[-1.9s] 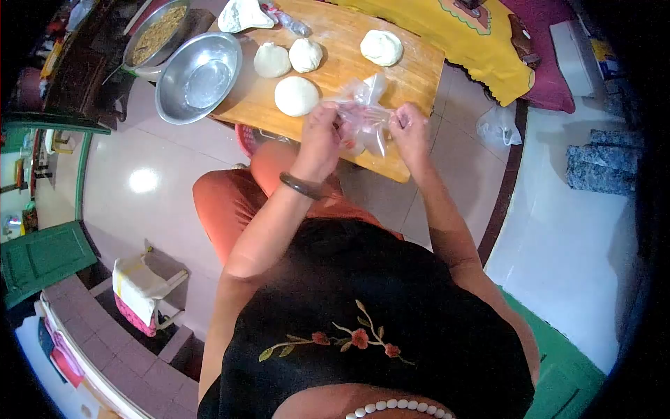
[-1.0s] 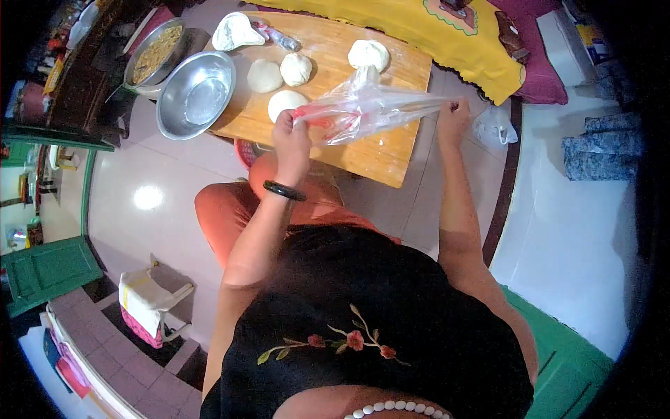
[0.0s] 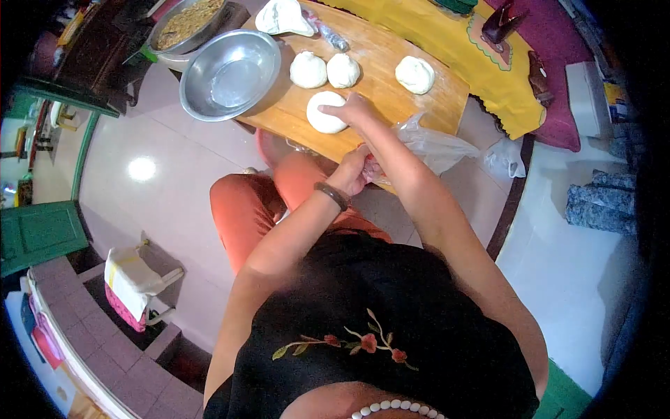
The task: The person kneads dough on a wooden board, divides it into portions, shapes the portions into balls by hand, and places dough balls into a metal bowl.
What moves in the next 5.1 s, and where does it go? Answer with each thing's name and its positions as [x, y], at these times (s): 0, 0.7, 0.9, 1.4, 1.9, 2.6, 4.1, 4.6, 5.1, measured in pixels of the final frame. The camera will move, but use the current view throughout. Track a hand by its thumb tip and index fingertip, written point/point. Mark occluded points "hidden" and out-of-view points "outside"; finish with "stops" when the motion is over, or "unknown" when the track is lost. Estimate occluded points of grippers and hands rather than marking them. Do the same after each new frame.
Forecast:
clear plastic bag with red print: [427, 149] [398, 164] [415, 134] [387, 151] [365, 154] [365, 131] [361, 140] [366, 141] [367, 140]
smooth white dough ball: [327, 112] [408, 123] [423, 168] [402, 126] [367, 128] stops
left hand: [370, 145]/[377, 152] [367, 127]/[378, 135] [377, 119]/[393, 135] [364, 131]/[391, 149] [330, 125]/[351, 128] [333, 116]/[356, 126] [330, 107]/[345, 121] [337, 125]/[351, 130] [338, 118]/[352, 123]
right hand: [318, 110]/[349, 102] [422, 109]/[401, 97] [430, 150]/[415, 146] [405, 121]/[405, 113] [372, 116]/[369, 116] [389, 60]/[397, 63] [374, 97]/[368, 94] [387, 132]/[380, 126] [374, 127]/[367, 114]

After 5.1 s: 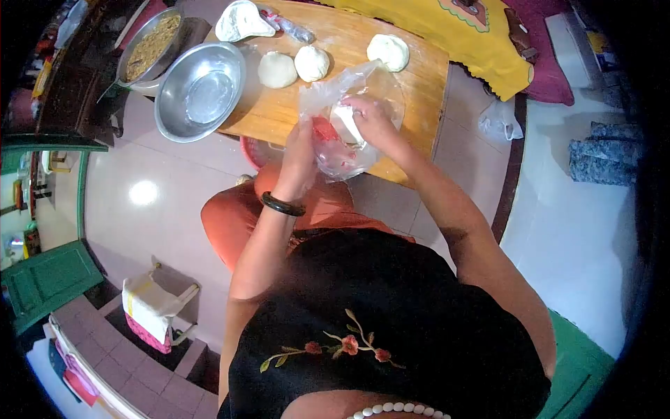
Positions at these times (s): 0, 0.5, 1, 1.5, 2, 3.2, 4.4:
clear plastic bag with red print: [343, 131] [341, 134] [369, 125] [358, 127] [353, 108] [343, 112] [341, 128]
smooth white dough ball: [347, 123] [345, 116] [390, 76] [378, 106] [332, 111] [331, 116] [371, 92]
left hand: [308, 115]/[325, 116] [301, 113]/[319, 112] [337, 111]/[357, 120] [321, 118]/[337, 117] [298, 116]/[315, 110] [284, 113]/[300, 112] [289, 114]/[310, 109]
right hand: [352, 115]/[342, 103] [347, 132]/[346, 100] [403, 55]/[383, 55] [368, 99]/[369, 88] [324, 123]/[338, 95] [328, 134]/[333, 102] [381, 55]/[354, 62]

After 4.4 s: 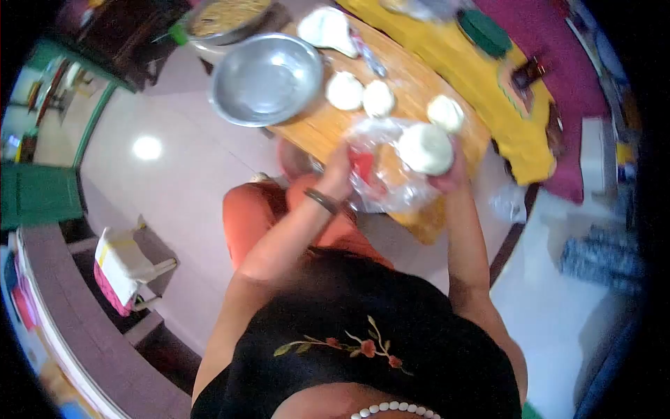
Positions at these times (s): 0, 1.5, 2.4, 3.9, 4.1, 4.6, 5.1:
clear plastic bag with red print: [385, 170] [388, 172] [452, 69] [408, 90] stops
smooth white dough ball: [425, 149] [274, 71] stops
white dough ball: [378, 98] [378, 97] [492, 188] [407, 173] [405, 163] [414, 179] [414, 175]
left hand: [346, 139]/[364, 141] [367, 152]/[376, 148] [422, 27]/[435, 35] [405, 178]/[409, 161] [405, 174]/[402, 158] [410, 179]/[417, 167] [407, 177]/[404, 163]
right hand: [448, 121]/[422, 117] [371, 99]/[388, 82] [502, 194]/[495, 180] [413, 164]/[416, 160] [415, 147]/[419, 148] [417, 171]/[422, 167] [434, 152]/[420, 157]

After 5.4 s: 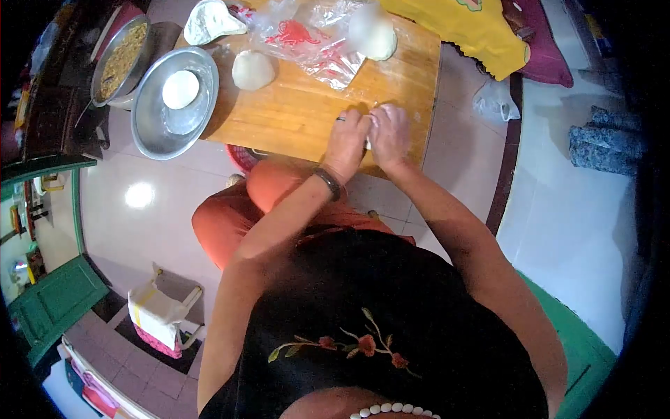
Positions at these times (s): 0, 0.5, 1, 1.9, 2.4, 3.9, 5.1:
white dough ball: [368, 136] [371, 118] [351, 112] [360, 106] hidden [384, 134] [359, 110]
left hand: [360, 132]/[367, 122] [367, 125]/[356, 111] [345, 119]/[340, 108] [362, 122]/[354, 114] [359, 124]/[361, 109] [380, 140]/[379, 123] [365, 124]/[355, 117]
right hand: [371, 119]/[374, 111] [383, 89]/[372, 97] [357, 91]/[364, 90] [370, 79]/[375, 81] [365, 112]/[369, 109] [390, 106]/[391, 108] [370, 84]/[377, 86]

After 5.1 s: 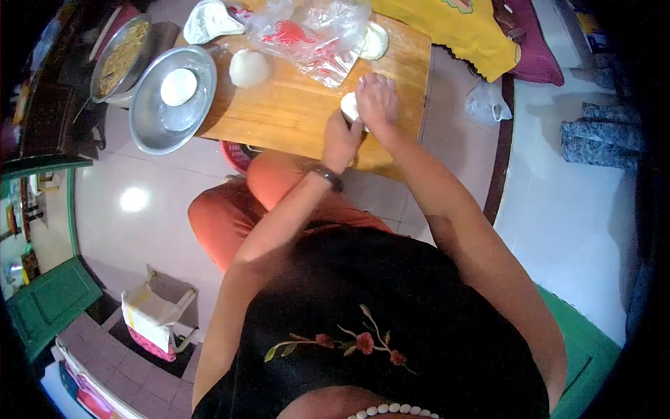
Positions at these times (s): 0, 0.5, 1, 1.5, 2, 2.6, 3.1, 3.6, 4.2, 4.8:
white dough ball: [352, 107] [356, 110] [361, 113] [353, 106] [363, 127] [359, 107] [348, 110] [367, 135] [366, 114] [345, 107]
left hand: [357, 120]/[348, 114] [347, 126]/[349, 110] [356, 120]/[345, 105] [354, 119]/[343, 105] [356, 127]/[362, 111] [352, 115]/[342, 99] [346, 117]/[339, 104] [357, 139]/[362, 123] [358, 120]/[352, 105] [355, 120]/[341, 108]
right hand: [362, 82]/[369, 85] [355, 106]/[358, 105] [366, 79]/[356, 90] [360, 77]/[367, 79] [369, 103]/[370, 104] [373, 77]/[361, 87] [356, 84]/[362, 86] [369, 112]/[372, 114] [369, 82]/[362, 92] [354, 78]/[363, 80]

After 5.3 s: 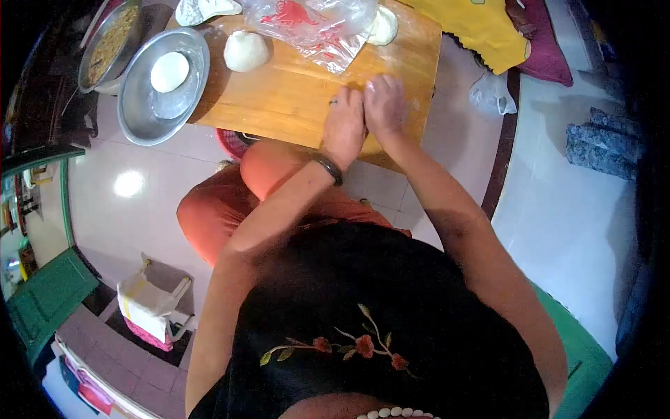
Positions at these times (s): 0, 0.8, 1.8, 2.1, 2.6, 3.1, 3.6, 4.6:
white dough ball: hidden hidden [362, 128] [337, 113] [219, 89] [149, 71] [148, 71] [159, 76]
left hand: [359, 114]/[362, 94] [370, 115]/[371, 102] [348, 111]/[349, 113] [316, 103]/[316, 94] [197, 89]/[201, 88] [142, 114]/[138, 109] [128, 124]/[115, 124] [140, 129]/[131, 132]
right hand: [367, 85]/[372, 86] [379, 87]/[384, 87] [390, 119]/[386, 116] [338, 124]/[346, 100] [216, 83]/[222, 55] [141, 56]/[150, 51] [141, 65]/[156, 43] [132, 63]/[135, 53]

